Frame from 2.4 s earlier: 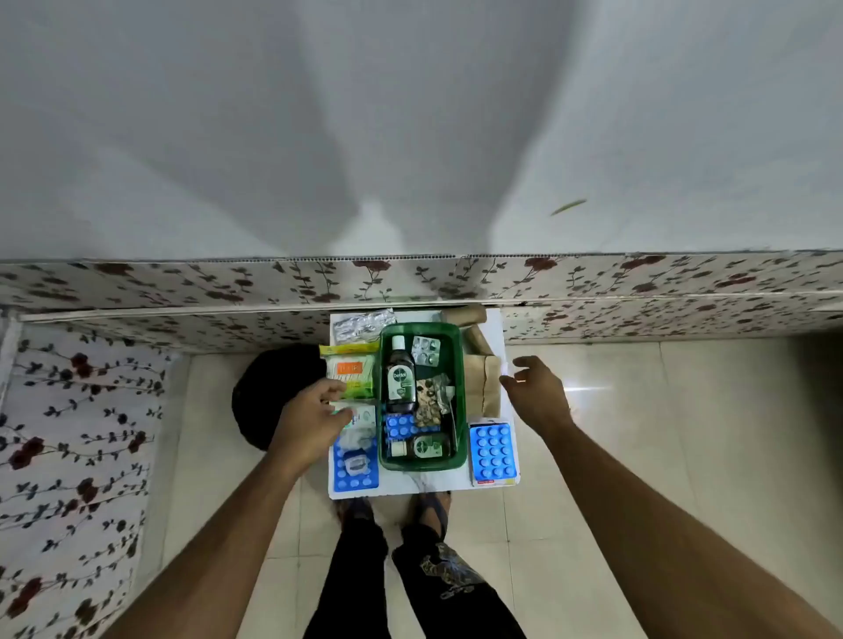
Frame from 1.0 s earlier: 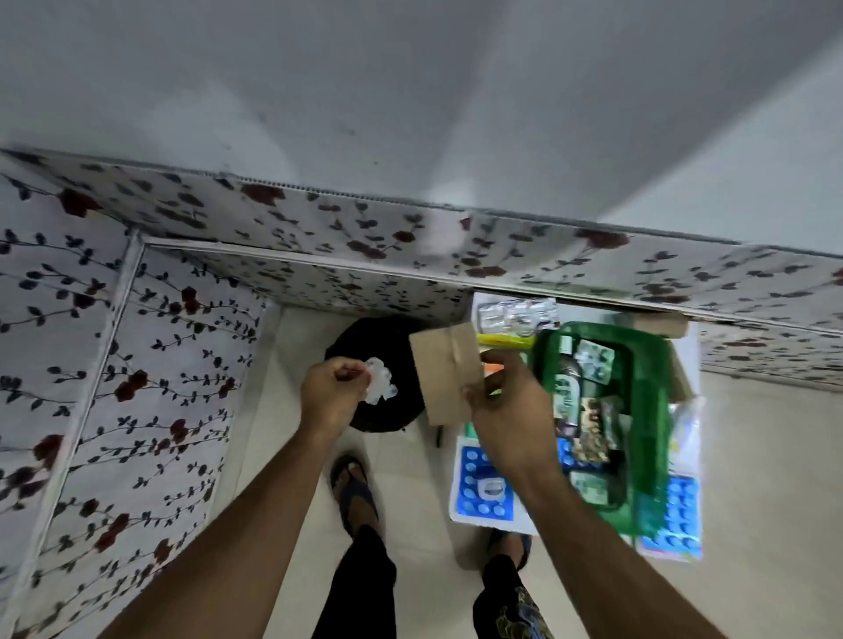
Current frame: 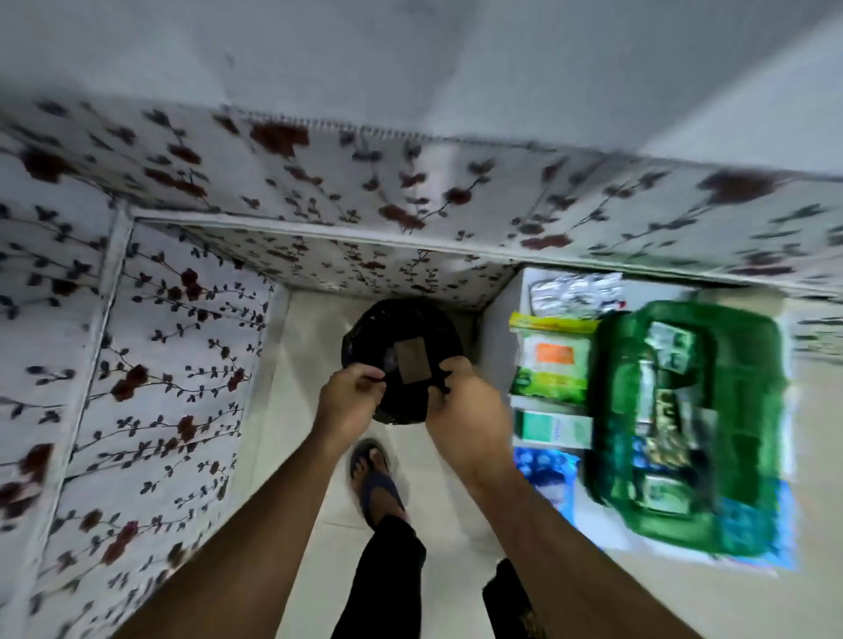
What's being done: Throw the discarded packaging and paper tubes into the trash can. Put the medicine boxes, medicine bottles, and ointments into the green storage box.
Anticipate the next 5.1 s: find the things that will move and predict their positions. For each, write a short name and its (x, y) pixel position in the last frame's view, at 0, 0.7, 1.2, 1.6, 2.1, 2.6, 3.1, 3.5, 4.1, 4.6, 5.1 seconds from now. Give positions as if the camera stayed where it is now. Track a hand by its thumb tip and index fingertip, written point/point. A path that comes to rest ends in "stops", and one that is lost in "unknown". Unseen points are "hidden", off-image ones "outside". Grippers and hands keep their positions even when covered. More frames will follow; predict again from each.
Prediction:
green and white medicine box: (555, 430) (580, 427) (596, 447) (793, 358) (743, 367) (751, 362) (755, 369) stops
white ointment tube: hidden (810, 425) (820, 443) outside outside outside (831, 405) (709, 350) (719, 376) stops
small blue ointment jar: (548, 485) (548, 485) (548, 485) (548, 485) (548, 485) (548, 485) (548, 485) (548, 485) (548, 486) (571, 461) (705, 433)
white gauze roll: hidden (803, 421) (803, 421) (803, 421) (803, 421) (803, 421) (803, 421) (803, 421) (803, 421) (818, 440) outside
left hand: (386, 385)/(388, 376) (576, 459)/(571, 405) (596, 484)/(581, 445) (828, 381)/(779, 389) (753, 384)/(715, 358) (779, 385)/(749, 386) (757, 350)/(767, 359) (621, 356)/(645, 359) (592, 529)/(583, 470) (624, 504)/(628, 460) (744, 457)/(738, 413)
right hand: (436, 390)/(441, 363) (837, 432)/outside (839, 441)/(833, 439) outside outside outside outside (742, 393)/(736, 389) (800, 436)/(797, 428) (809, 449)/(816, 445) outside

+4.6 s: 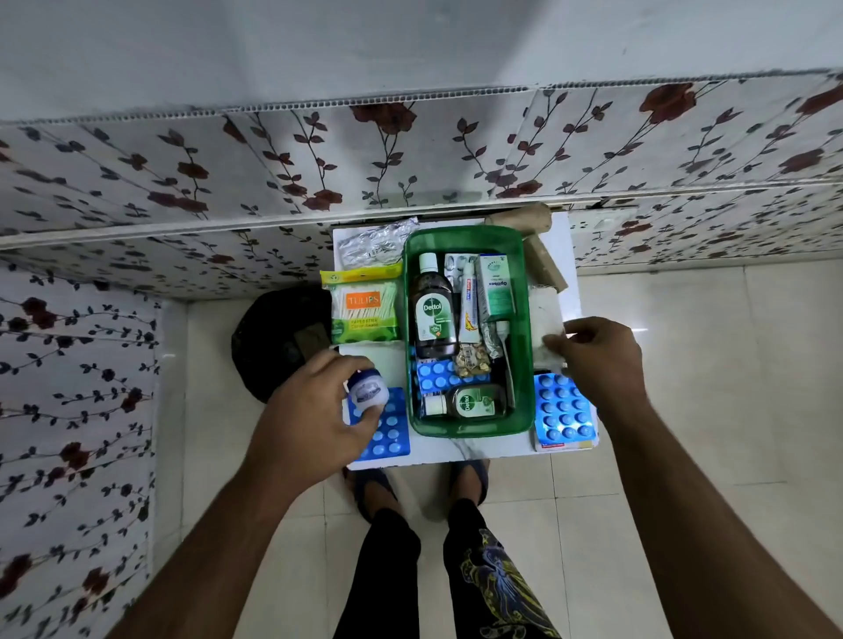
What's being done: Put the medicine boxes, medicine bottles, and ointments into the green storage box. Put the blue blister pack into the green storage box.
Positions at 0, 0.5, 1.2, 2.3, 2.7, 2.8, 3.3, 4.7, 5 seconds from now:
small blue ointment jar: (367, 390) (492, 343) hidden (477, 338) (477, 338) (477, 338) (477, 338) hidden hidden
white gauze roll: (545, 325) (576, 294) (429, 285) stops
blue blister pack: (383, 428) (383, 428) (383, 428) (374, 415) (447, 370) (491, 377) (505, 381) (484, 323) (484, 323)
blue blister pack: (562, 408) (562, 408) (562, 408) (570, 403) (612, 379) (617, 368) (599, 356) (441, 366) (441, 366)
left hand: (373, 407)/(373, 371) (487, 352)/(482, 318) (350, 333)/(355, 321) (357, 411)/(351, 396) (418, 360)/(421, 341) (459, 360)/(468, 343) (456, 366)/(467, 340) (380, 307)/(338, 284) (378, 315)/(331, 274)
right hand: (546, 335)/(555, 332) (577, 306)/(596, 300) (433, 289)/(445, 277) (574, 406)/(598, 388) (616, 382)/(634, 349) (622, 370)/(639, 329) (611, 348)/(617, 336) (534, 254)/(558, 246) (532, 270)/(545, 268)

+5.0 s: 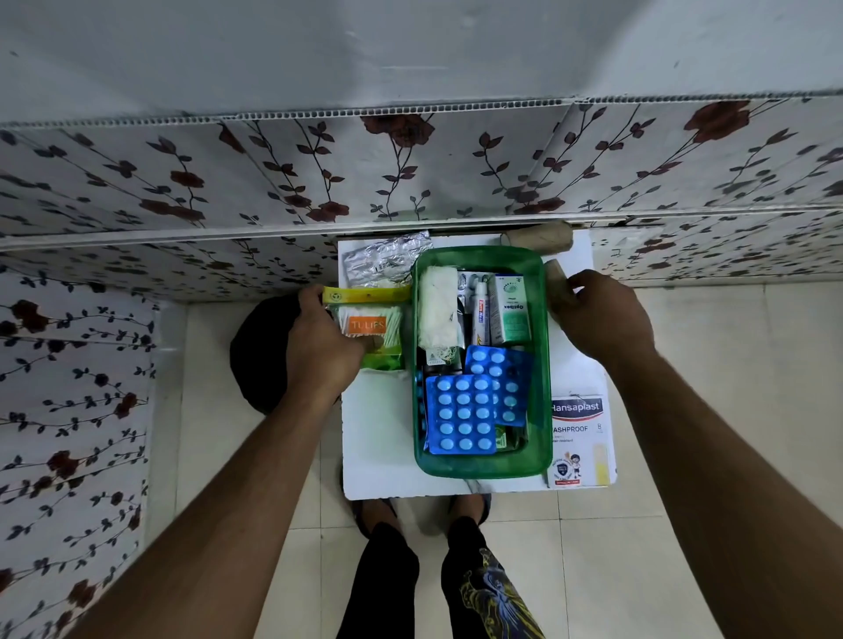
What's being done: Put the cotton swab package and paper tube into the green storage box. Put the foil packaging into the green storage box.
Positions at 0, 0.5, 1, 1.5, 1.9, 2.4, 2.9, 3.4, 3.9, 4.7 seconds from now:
yellow-green cotton swab package: (369, 327) (379, 346) (505, 410) (497, 413) stops
brown paper tube roll: (558, 287) (593, 306) (597, 316) (485, 292) (484, 304) stops
brown paper tube roll: (537, 238) (537, 238) (537, 238) (537, 238) (537, 238) (530, 240) (576, 281) (539, 305) (519, 294) (523, 299)
silver foil pill strip: (386, 260) (386, 260) (386, 260) (386, 260) (386, 260) (399, 256) (392, 283) (458, 301) (453, 318) (457, 299)
left hand: (382, 338)/(333, 293) (388, 367)/(367, 317) (469, 407)/(473, 381) (402, 319)/(403, 281) (365, 286)/(374, 267) (386, 288)/(382, 240) (385, 297)/(371, 245) (438, 318)/(428, 241) (445, 340)/(434, 275) (565, 348)/(576, 327)
right hand: (548, 294)/(562, 291) (590, 306)/(595, 299) (593, 317)/(594, 311) (487, 287)/(494, 319) (569, 254)/(560, 239) (529, 244)/(527, 235) (583, 246)/(583, 290) (546, 278)/(547, 290) (530, 269)/(559, 280) (589, 431)/(618, 413)

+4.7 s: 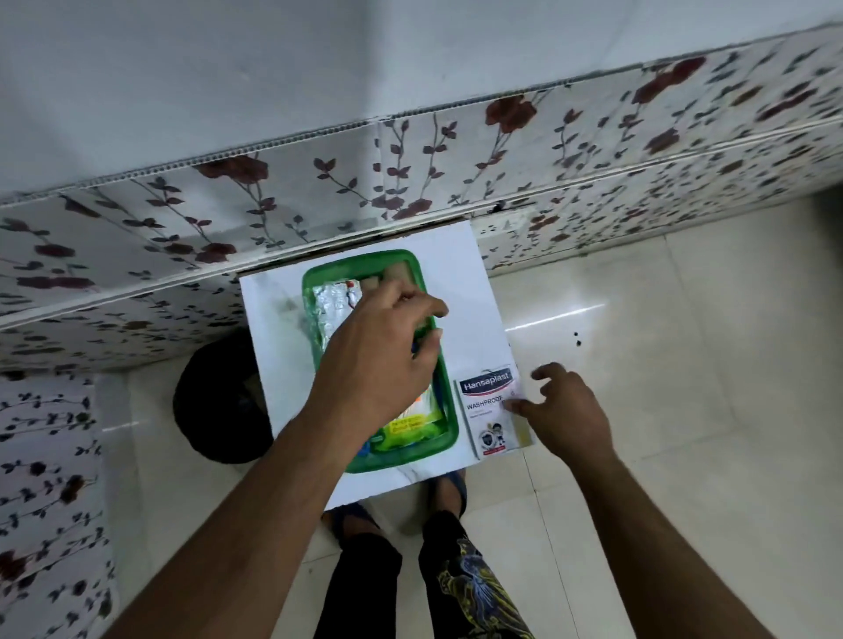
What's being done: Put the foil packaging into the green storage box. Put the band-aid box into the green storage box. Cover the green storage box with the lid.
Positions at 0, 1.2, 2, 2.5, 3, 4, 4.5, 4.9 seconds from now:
Hansaplast band-aid pack: (494, 411) (352, 320) (359, 318) (359, 318) (359, 318) (359, 318) hidden hidden
Hansaplast band-aid pack: hidden (499, 413) (499, 347) (367, 407) (367, 399) (367, 399) hidden hidden
green lid with yellow label: hidden hidden hidden hidden hidden (310, 379) (360, 364) (374, 357)
left hand: (439, 331)/(448, 311) (346, 325)/(333, 266) (304, 343)/(290, 310) (287, 385)/(287, 357) (324, 382)/(333, 372) (339, 365)/(313, 373) (430, 343)/(405, 340) (344, 313)/(310, 278)
right hand: (506, 401)/(532, 379) (496, 408)/(524, 375) (519, 340)/(518, 335) (392, 390)/(397, 373) (443, 364)/(450, 373) (434, 370)/(432, 379) (472, 366)/(449, 364) (416, 331)/(412, 310)

